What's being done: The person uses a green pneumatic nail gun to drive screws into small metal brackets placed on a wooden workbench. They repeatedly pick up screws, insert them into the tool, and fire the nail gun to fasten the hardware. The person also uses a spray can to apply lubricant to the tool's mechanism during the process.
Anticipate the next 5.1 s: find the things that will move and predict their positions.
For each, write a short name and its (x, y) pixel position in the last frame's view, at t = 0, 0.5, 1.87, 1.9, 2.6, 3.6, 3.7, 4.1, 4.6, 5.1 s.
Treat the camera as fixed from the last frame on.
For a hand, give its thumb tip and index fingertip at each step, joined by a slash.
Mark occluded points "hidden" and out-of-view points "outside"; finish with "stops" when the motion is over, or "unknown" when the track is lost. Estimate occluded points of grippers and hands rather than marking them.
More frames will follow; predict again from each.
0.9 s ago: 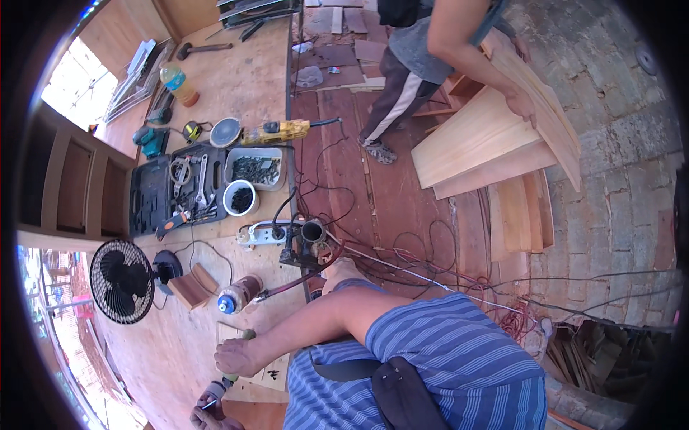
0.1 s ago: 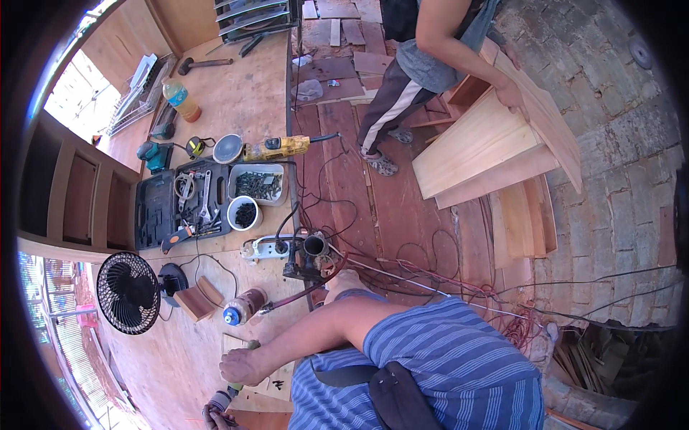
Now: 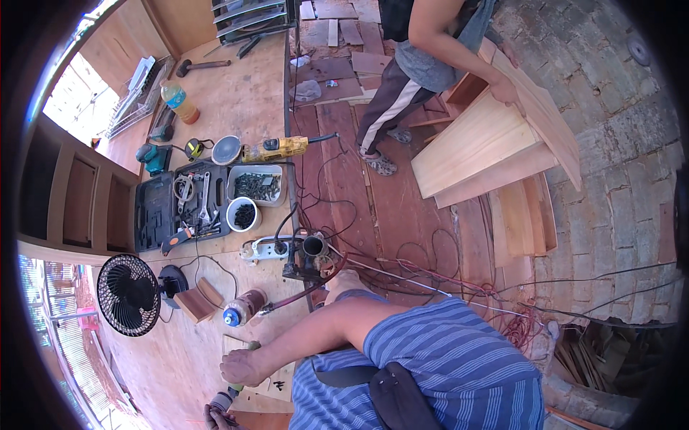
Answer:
green pneumatic nail gun: (236, 387) (233, 388) (242, 384) (243, 384) (242, 386) (235, 380) (235, 376) stops
left hand: (212, 412)/(209, 406) (212, 405)/(203, 398) (234, 407)/(233, 406) (235, 406)/(234, 405) (237, 406)/(236, 408) (238, 394)/(229, 399) (236, 393)/(229, 396) (229, 392)/(228, 387) (224, 393)/(225, 392) (234, 389)/(227, 391)
right hand: (249, 382)/(235, 377) (245, 380)/(233, 375) (258, 379)/(242, 373) (257, 378)/(242, 372) (256, 381)/(240, 375) (247, 374)/(229, 367) (248, 372)/(229, 366) stops

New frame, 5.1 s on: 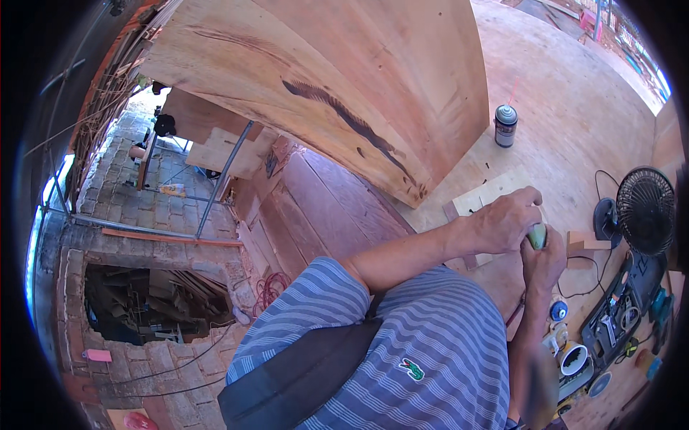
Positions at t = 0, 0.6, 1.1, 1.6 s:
left hand: (531, 231)/(536, 222) (530, 209)/(538, 209) (535, 204)/(532, 191) (521, 209)/(532, 208)
right hand: (524, 236)/(543, 226) (522, 241)/(544, 228) (521, 236)/(539, 232) (512, 234)/(528, 230)

